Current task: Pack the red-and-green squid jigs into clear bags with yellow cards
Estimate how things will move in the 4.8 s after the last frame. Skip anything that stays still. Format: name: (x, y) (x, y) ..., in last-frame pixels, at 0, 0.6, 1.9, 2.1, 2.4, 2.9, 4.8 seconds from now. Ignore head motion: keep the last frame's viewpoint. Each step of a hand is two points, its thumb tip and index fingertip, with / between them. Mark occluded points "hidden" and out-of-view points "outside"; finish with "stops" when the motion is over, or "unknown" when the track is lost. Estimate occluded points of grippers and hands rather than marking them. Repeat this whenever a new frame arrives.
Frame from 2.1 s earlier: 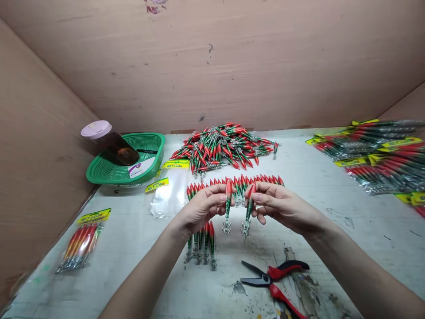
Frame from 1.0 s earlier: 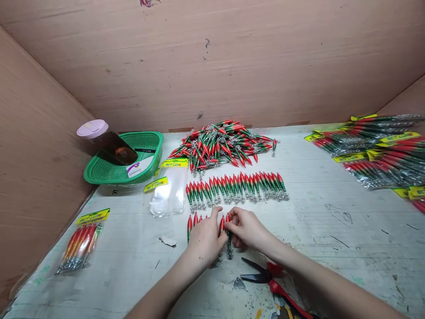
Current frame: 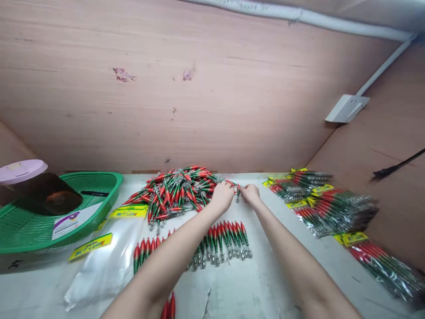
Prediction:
red-and-green squid jig: (229, 183) (226, 203) (181, 306) (183, 300) (183, 302) (182, 308) outside
red-and-green squid jig: (238, 192) (244, 203) outside outside outside outside outside
left hand: (237, 195)/(235, 190) (230, 200)/(230, 197) (185, 308)/(191, 289) (184, 307)/(187, 283) (182, 305)/(185, 281) (179, 305)/(184, 288) outside
right hand: (235, 186)/(237, 185) (238, 196)/(238, 200) (188, 312)/(196, 304) (190, 311)/(194, 301) (188, 309)/(197, 300) (188, 308)/(195, 302) outside

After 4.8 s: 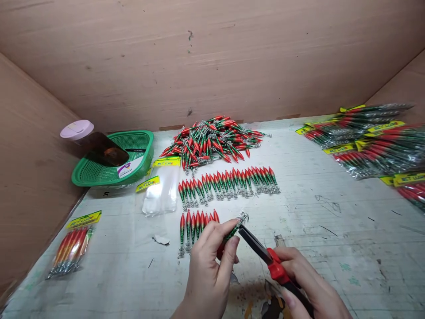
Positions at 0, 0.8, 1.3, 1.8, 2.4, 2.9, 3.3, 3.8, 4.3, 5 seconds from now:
red-and-black pliers: (274, 264) (281, 262) (281, 263) (279, 263) (278, 264) (278, 266) (277, 263) (276, 261) (277, 261) (285, 235)
red-and-green squid jig: (230, 234) (233, 234) (231, 233) (230, 234) (230, 233) (230, 233) (230, 233) (228, 232) (229, 233) (227, 221)
left hand: (234, 239)/(241, 223) (232, 244)/(241, 224) (229, 245)/(238, 224) (228, 246)/(236, 224) (226, 247)/(236, 223) (226, 246)/(235, 226) (226, 245)/(234, 224) (225, 244)/(233, 225) (225, 248)/(233, 227) (221, 222)/(236, 218)
right hand: (286, 285)/(275, 283) (288, 279)/(280, 274) (285, 283)/(279, 287) (282, 282)/(272, 276) (280, 281)/(275, 282) (279, 285)/(283, 297) (279, 282)/(272, 279) (280, 284)/(277, 287) (281, 287)/(279, 287) (289, 248)/(287, 245)

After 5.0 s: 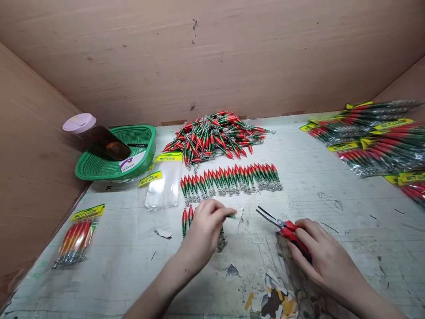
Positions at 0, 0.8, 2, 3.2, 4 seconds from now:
red-and-black pliers: (287, 230) (318, 210) (324, 208) stops
left hand: (224, 217)/(239, 213) (230, 220)/(236, 225) (218, 214)/(220, 218) (260, 150)/(259, 146) (231, 125)/(226, 120)
right hand: (291, 243)/(289, 240) (316, 217)/(320, 216) (225, 216)/(233, 218) (257, 136)/(257, 133) (265, 125)/(262, 125)

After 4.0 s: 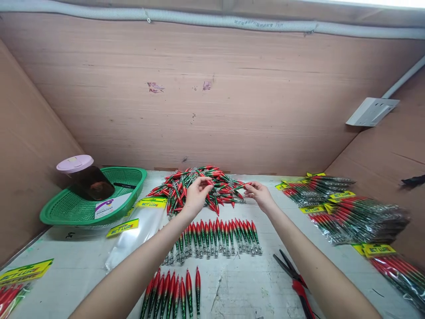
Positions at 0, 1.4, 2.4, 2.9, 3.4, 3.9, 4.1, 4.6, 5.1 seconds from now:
red-and-green squid jig: (207, 183) (198, 214) (190, 192) (196, 211) (204, 237) (210, 268) (208, 269) (210, 302) (206, 299)
red-and-green squid jig: (242, 184) (233, 188) (227, 185) (217, 183) (233, 249) (224, 279) (225, 281) (223, 300) (215, 298)
left hand: (213, 184)/(209, 179) (199, 209)/(197, 204) (196, 196)/(194, 187) (208, 183)/(208, 180) (207, 225)/(211, 216) (208, 253)/(207, 241) (207, 257)/(208, 245) (210, 287)/(217, 268) (204, 218)/(207, 215)
right hand: (244, 183)/(243, 182) (238, 192)/(235, 187) (228, 187)/(228, 184) (221, 186)/(219, 185) (234, 230)/(230, 221) (226, 259)/(225, 249) (224, 264)/(224, 253) (215, 281)/(219, 277) (219, 214)/(221, 215)

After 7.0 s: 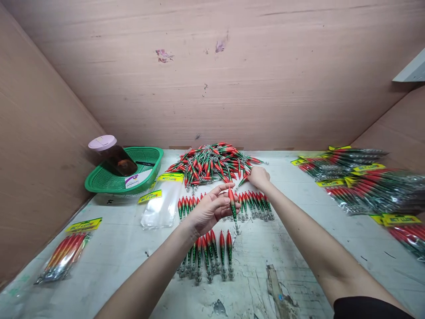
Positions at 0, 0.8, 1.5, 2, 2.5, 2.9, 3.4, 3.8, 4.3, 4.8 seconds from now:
red-and-green squid jig: (232, 205) (244, 182) (240, 180) (233, 185) (228, 213) (235, 226) (244, 242) stops
red-and-green squid jig: (243, 180) (265, 187) (248, 246) (246, 248) (246, 248) (257, 251) stops
red-and-green squid jig: hidden hidden (256, 174) (256, 174) (256, 174) (253, 172) (261, 180) (279, 197) (266, 247) (252, 251)
red-and-green squid jig: hidden hidden hidden hidden hidden hidden hidden hidden (241, 180) (268, 207)
left hand: (232, 201)/(233, 186) (246, 196)/(241, 190) (242, 173)/(241, 173) (234, 181)/(233, 175) (229, 208)/(228, 202) (257, 255)/(253, 227) (235, 178)/(230, 175) (236, 172)/(229, 169) (242, 178)/(240, 177) (270, 207)/(264, 201)
right hand: (245, 172)/(248, 170) (261, 187)/(263, 187) (245, 247)/(248, 239) (250, 214)/(245, 217) (250, 193)/(246, 193) (251, 174)/(253, 171) (256, 176)/(256, 178) (279, 200)/(278, 197) (258, 242)/(265, 236) (280, 227)/(272, 213)

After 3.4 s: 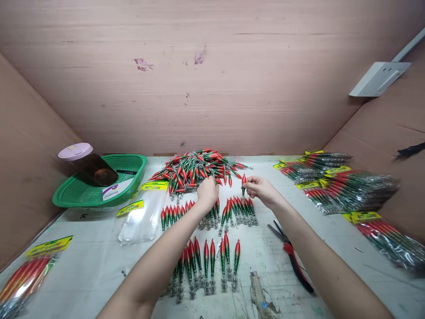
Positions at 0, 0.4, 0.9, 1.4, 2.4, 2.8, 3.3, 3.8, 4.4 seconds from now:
red-and-green squid jig: (244, 185) (256, 204) (248, 254) (236, 259) (236, 259) (236, 259) (236, 259) (236, 259) hidden
red-and-green squid jig: hidden hidden (223, 186) (245, 215) (242, 259) stops
red-and-green squid jig: hidden hidden hidden hidden hidden hidden hidden (230, 177) (236, 200)
red-and-green squid jig: hidden hidden hidden hidden hidden hidden (237, 172) (246, 174) (265, 216)
left hand: (220, 184)/(215, 181) (221, 178)/(215, 174) (225, 184)/(223, 183) (247, 214)/(243, 208) (228, 262)/(234, 259) (226, 193)/(227, 190) (228, 176)/(223, 174) (236, 164)/(235, 165) (237, 211)/(231, 210)
right hand: (239, 181)/(240, 183) (257, 206)/(257, 203) (241, 248)/(249, 241) (257, 233)/(248, 221) (236, 251)/(243, 249) (239, 184)/(240, 183) (233, 173)/(235, 170) (243, 177)/(241, 178) (272, 227)/(259, 224)

